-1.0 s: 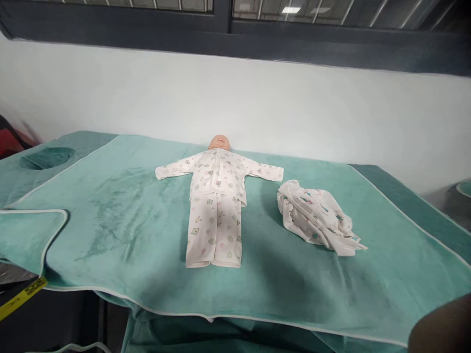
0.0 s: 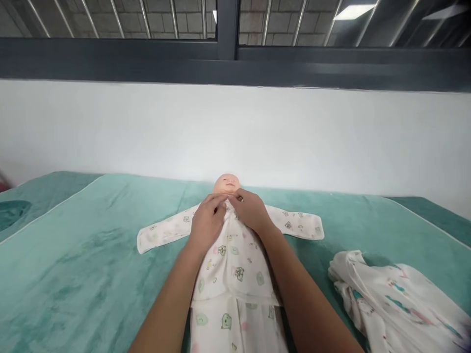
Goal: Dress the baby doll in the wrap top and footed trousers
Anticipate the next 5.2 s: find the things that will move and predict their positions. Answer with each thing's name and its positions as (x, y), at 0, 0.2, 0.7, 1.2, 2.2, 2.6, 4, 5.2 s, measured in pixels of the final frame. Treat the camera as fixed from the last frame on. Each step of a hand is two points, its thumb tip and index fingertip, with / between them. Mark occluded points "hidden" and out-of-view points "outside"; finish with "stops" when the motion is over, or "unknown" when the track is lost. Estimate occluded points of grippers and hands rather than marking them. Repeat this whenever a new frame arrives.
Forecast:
left hand: (223, 204)/(232, 197) (224, 203)/(231, 196) (229, 225)/(237, 216) (226, 224)/(239, 213) (220, 224)/(237, 213) (224, 222)/(237, 213) (228, 226)/(226, 236) (228, 237)/(233, 237)
right hand: (233, 197)/(238, 205) (237, 194)/(240, 202) (254, 215)/(254, 225) (239, 222)/(241, 228) (248, 221)/(249, 222) (248, 218)/(251, 223) (232, 228)/(223, 231) (236, 249)/(242, 254)

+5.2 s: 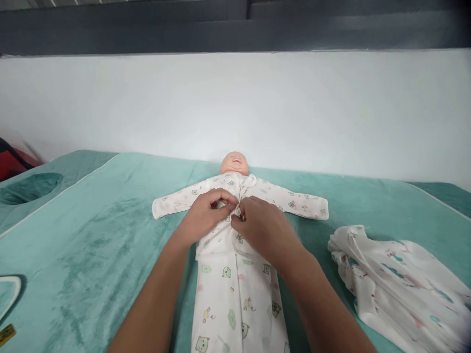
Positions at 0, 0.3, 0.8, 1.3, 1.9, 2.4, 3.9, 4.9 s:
baby doll: (234, 191) (234, 191) (234, 191) (234, 191) (234, 191) (234, 191) (231, 185) (248, 206)
white printed wrap top: (235, 216) (234, 215) (233, 218) (234, 220) (237, 212) (273, 212) (278, 205) (193, 223)
left hand: (233, 205)/(238, 206) (234, 206)/(235, 208) (236, 210)/(239, 212) (233, 213)/(241, 211) (220, 194)/(220, 194) (158, 195)/(154, 189) (193, 186)/(195, 188) (183, 196)/(190, 185)
right hand: (240, 216)/(246, 221) (246, 217)/(257, 224) (247, 216)/(261, 225) (244, 210)/(244, 220) (247, 198)/(256, 208) (329, 208)/(334, 216) (201, 190)/(201, 192) (211, 187)/(212, 184)

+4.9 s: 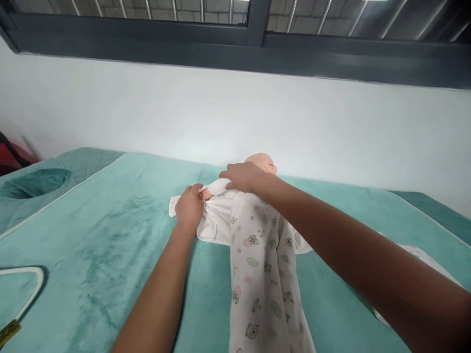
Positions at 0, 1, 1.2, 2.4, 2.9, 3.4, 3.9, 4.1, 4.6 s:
baby doll: (258, 206) (248, 202) (248, 202) (234, 191) (222, 190) (233, 197) stops
white printed wrap top: (217, 218) (210, 219) (294, 224) (286, 217) (282, 216) (303, 223) stops
white printed trousers: (263, 279) (263, 279) (263, 279) (263, 279) (263, 279) (263, 279) (252, 271) (254, 288) (255, 316)
left hand: (197, 195)/(202, 186) (196, 197)/(194, 193) (197, 200)/(193, 188) (267, 194)/(268, 187) (260, 183)/(261, 177) (256, 191)/(257, 188) (231, 201)/(220, 197) (230, 204)/(219, 216) (219, 249)/(214, 242)
right hand: (225, 188)/(225, 185) (269, 191)/(259, 183) (288, 203)/(277, 189) (293, 192)/(285, 189) (294, 190)/(290, 184) (294, 184)/(290, 180) (253, 202)/(256, 199) (259, 206)/(269, 211) (265, 249)/(270, 243)

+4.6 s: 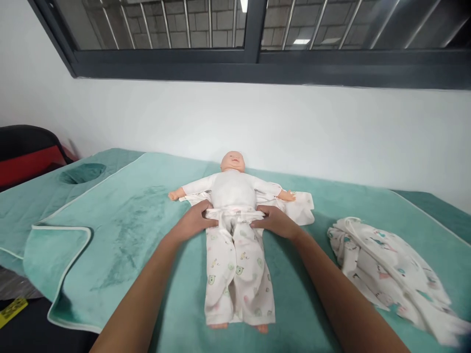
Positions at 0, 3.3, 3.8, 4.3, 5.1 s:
baby doll: (233, 196) (233, 196) (233, 196) (237, 208) (212, 187)
white printed trousers: (238, 267) hidden (224, 282) (180, 291) (166, 251)
left hand: (215, 222)/(212, 217) (224, 167)/(194, 159) (233, 237)/(228, 212) (201, 230)/(201, 217) (186, 184)/(202, 193)

